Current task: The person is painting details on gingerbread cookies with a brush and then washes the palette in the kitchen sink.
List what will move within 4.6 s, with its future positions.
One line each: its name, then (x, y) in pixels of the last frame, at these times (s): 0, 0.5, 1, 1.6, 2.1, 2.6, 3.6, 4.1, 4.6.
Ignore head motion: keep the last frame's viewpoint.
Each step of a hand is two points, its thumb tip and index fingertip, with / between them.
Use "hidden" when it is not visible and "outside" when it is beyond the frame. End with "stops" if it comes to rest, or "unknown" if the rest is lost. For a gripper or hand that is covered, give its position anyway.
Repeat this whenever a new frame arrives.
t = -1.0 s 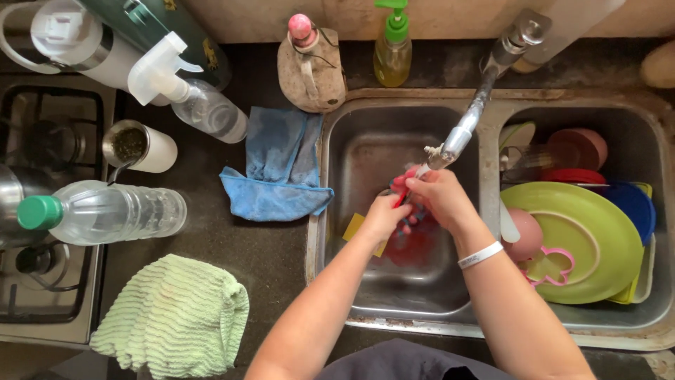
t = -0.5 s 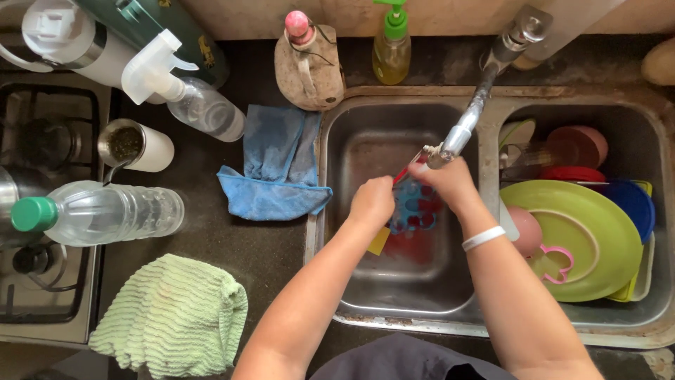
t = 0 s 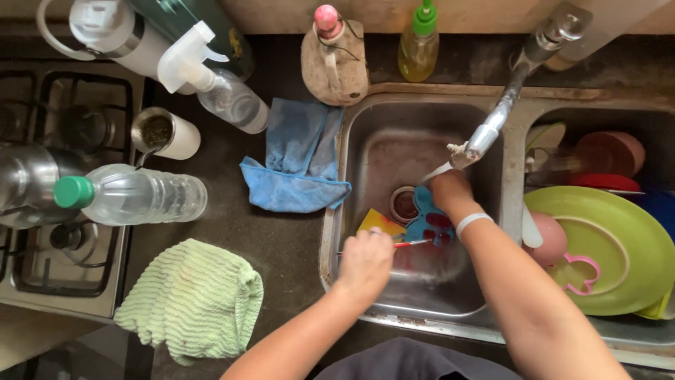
bunch of thin paintbrushes: (388, 246) (299, 237) (289, 250) stops
blue butterfly-shaped palette: (429, 220) (427, 217) (416, 185) (416, 185) (416, 185) (416, 185) (451, 189) (418, 183) (418, 179)
yellow and green sponge: (379, 226) (379, 226) (379, 226) (396, 140) (414, 56) (443, 32) (445, 216) (424, 182) (428, 175)
left hand: (382, 246)/(380, 247) (300, 244)/(289, 224) (367, 228)/(362, 224) (382, 171)/(385, 165) outside outside (448, 182)/(428, 176) (414, 166)/(418, 176) (416, 160)/(417, 168)
right hand: (436, 183)/(436, 181) (431, 198)/(429, 189) (410, 201)/(409, 196) (382, 201)/(385, 207) (437, 57)/(433, 47) (449, 40)/(439, 35) (447, 199)/(460, 205) (424, 189)/(422, 187) (426, 177)/(423, 175)

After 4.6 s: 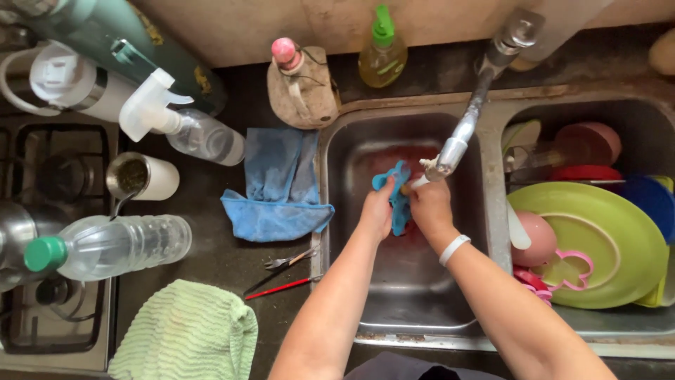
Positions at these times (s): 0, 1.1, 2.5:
blue butterfly-shaped palette: (395, 195) (404, 206) (398, 198)

